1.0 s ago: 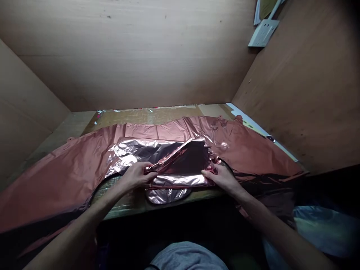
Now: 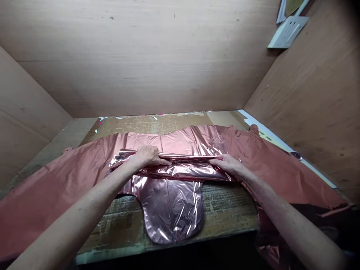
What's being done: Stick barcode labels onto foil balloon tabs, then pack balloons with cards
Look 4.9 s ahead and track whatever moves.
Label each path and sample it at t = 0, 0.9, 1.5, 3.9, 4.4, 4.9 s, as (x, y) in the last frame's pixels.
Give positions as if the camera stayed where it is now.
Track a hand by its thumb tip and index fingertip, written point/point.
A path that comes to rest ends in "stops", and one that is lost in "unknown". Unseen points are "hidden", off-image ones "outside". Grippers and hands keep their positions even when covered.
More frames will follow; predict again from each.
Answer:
rose-gold foil balloon: (177, 167) (193, 230) (180, 189) hidden hidden outside
left hand: (170, 163)/(155, 160) (175, 250)/(193, 229) (186, 214)/(173, 185) outside unknown
right hand: (208, 161)/(213, 168) (219, 243)/(201, 228) unknown

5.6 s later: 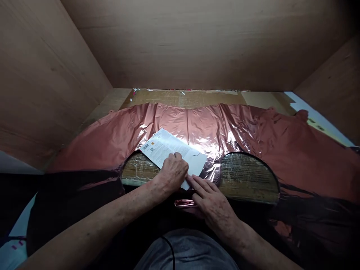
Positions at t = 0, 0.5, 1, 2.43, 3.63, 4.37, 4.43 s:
rose-gold foil balloon: (188, 204) (218, 201) (209, 186) hidden hidden hidden hidden
white printed card envelope: (170, 152) (179, 149) (195, 132) (204, 148) (214, 162) stops
right hand: (189, 202)/(192, 201) (210, 177)/(217, 180) (217, 164)/(217, 170) (198, 192)/(189, 178) (214, 178)/(219, 181) (228, 200)/(222, 191) (228, 198)/(222, 190)

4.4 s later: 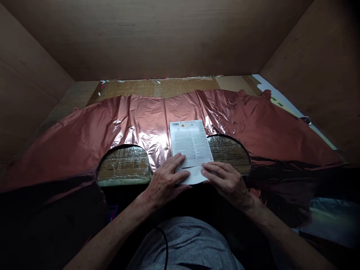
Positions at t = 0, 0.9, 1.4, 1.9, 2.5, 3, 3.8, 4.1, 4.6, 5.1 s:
white printed card envelope: (190, 148) (196, 154) (191, 157) (192, 158) (170, 147) (84, 94) stops
rose-gold foil balloon: (163, 124) (163, 124) (163, 124) (163, 124) (163, 124) (163, 124) (176, 129) (174, 125) stops
left hand: (191, 187)/(189, 176) (193, 190)/(191, 195) (187, 184)/(188, 182) (187, 183)/(188, 182) (143, 160)/(150, 165) (59, 84)/(65, 87) (7, 208)/(15, 201) outside/(8, 244) (1, 267)/(24, 251) outside/(73, 240)
right hand: (207, 179)/(201, 173) (210, 185)/(202, 180) (192, 188)/(194, 188) (210, 202)/(210, 203) (203, 150)/(197, 135) unknown

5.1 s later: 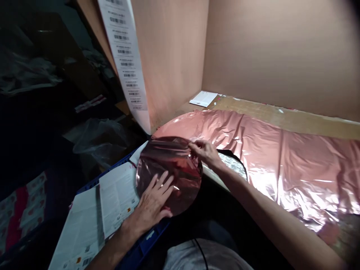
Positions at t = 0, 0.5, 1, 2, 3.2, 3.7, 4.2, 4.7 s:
rose-gold foil balloon: (278, 157) (267, 162) (262, 163) (236, 139) (242, 146) (239, 144) (242, 146) (244, 149)
left hand: (168, 213)/(178, 187) (266, 145)/(244, 133) (348, 220)/(330, 186) outside unknown
right hand: (190, 143)/(195, 151) (278, 166)/(272, 172) outside outside unknown

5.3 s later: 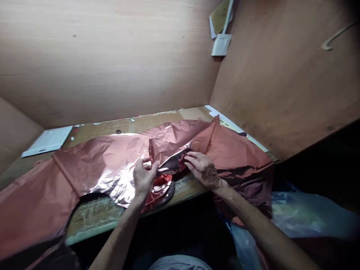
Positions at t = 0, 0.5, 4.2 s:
rose-gold foil balloon: (143, 154) (141, 161) (145, 167)
left hand: (160, 162)/(153, 160) (140, 179)/(133, 168) (121, 181)/(124, 180)
right hand: (187, 162)/(184, 159) (166, 193)/(162, 185) (176, 164)/(181, 172)

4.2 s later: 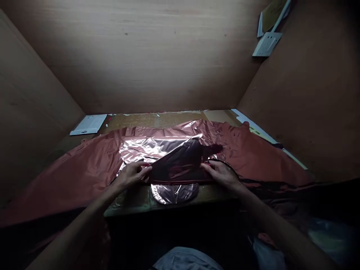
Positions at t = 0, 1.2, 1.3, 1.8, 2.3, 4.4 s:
rose-gold foil balloon: (172, 161) (166, 142) (168, 142) (180, 145) (188, 193) (198, 164)
left hand: (150, 170)/(150, 169) (154, 137)/(147, 140) (152, 136)/(146, 139) (184, 146)/(182, 136) (180, 243)/(193, 195) (191, 166)/(186, 165)
right hand: (202, 163)/(205, 172) (195, 136)/(196, 140) (196, 137)/(197, 141) (194, 139)/(196, 140) (207, 193)/(202, 190) (200, 157)/(203, 155)

